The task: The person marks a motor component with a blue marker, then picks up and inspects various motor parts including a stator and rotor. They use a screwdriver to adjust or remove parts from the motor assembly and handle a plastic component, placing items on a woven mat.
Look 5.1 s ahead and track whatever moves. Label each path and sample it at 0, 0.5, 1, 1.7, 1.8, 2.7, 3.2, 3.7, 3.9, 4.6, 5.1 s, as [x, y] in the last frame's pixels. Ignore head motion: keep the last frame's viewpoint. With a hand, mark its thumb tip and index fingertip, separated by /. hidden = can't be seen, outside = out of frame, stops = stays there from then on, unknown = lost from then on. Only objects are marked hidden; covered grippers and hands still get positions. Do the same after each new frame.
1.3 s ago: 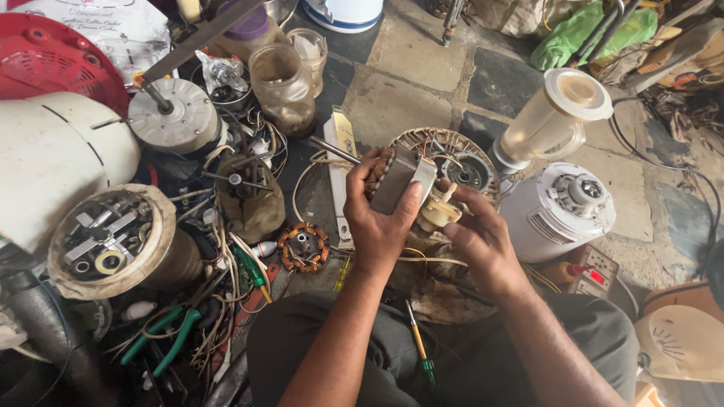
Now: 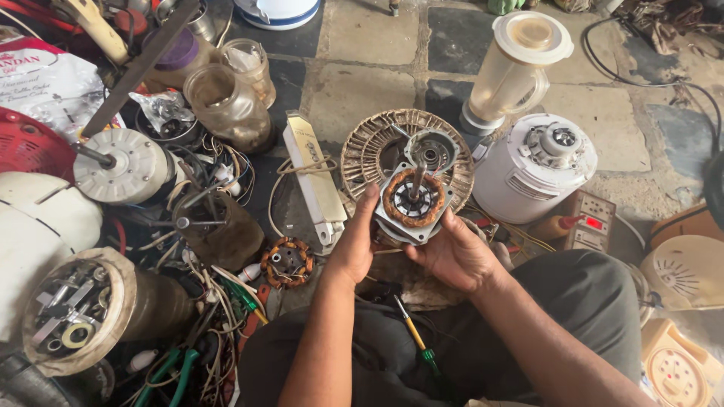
electric fan motor with copper windings and shaft: [414, 203] [402, 211] [389, 200] [370, 208] [369, 208] [368, 217] [363, 216] [361, 215] [362, 216] [362, 204] [410, 224]
left hand: [367, 189]/[396, 189] [363, 193]/[397, 190] [348, 195]/[377, 186] [342, 196]/[371, 183] [341, 196]/[367, 184] [317, 196]/[348, 177] [316, 197]/[348, 181] [316, 196]/[346, 181] [317, 197]/[347, 180] [320, 197]/[353, 183] [363, 203]/[394, 195]
right hand: [452, 211]/[418, 197] [440, 218]/[419, 192] [429, 184]/[419, 142] [360, 199]/[367, 181] [355, 200]/[356, 182] [308, 186]/[292, 165] [308, 200]/[311, 162] [312, 186]/[311, 163] [306, 198]/[306, 145] [324, 174]/[334, 103] [464, 240]/[430, 213]

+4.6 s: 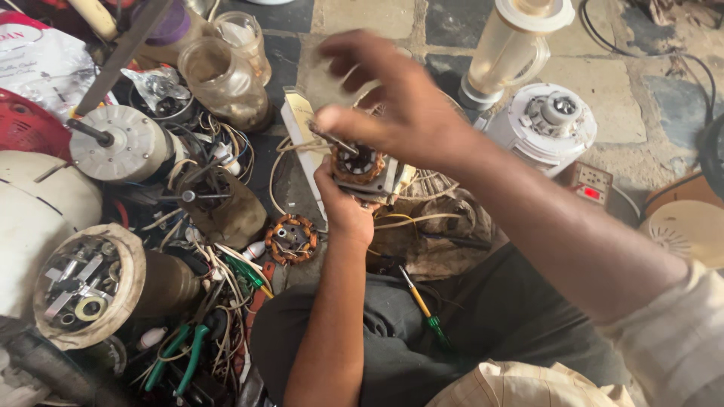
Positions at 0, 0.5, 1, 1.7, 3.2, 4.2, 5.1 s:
electric fan motor with copper windings and shaft: [364, 170] [413, 187] [451, 194] [465, 178] [386, 209] [358, 207] [370, 212]
yellow screwdriver with green handle: [424, 308] [424, 308] [424, 308] [424, 308] [424, 308] [423, 301] [461, 190]
left hand: [323, 163]/[355, 149] [365, 168]/[396, 159] [409, 167]/[429, 165] [516, 205]/[459, 149] [328, 199]/[356, 177] [301, 199]/[329, 180] [319, 197]/[349, 178]
right hand: [328, 125]/[336, 52] [468, 198]/[433, 176] [495, 211]/[439, 188] [492, 204]/[452, 170] [410, 241]/[414, 192] [448, 326]/[452, 311] [410, 236]/[426, 200]

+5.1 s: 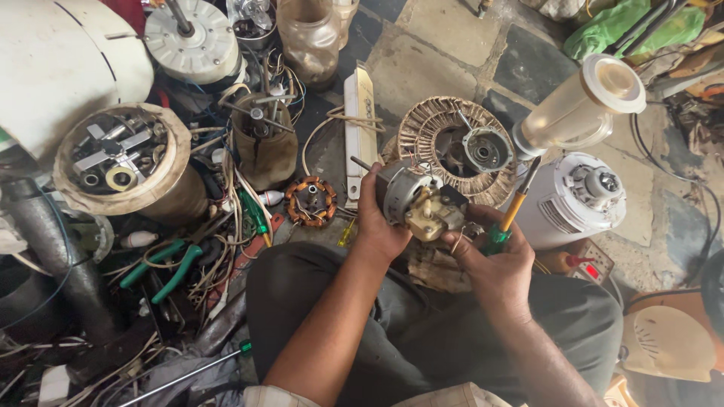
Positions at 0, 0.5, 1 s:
yellow screwdriver with green handle: [509, 215] [491, 210] [547, 199]
right hand: [448, 237]/[472, 212] [448, 232]/[475, 200] [585, 222]/[607, 202]

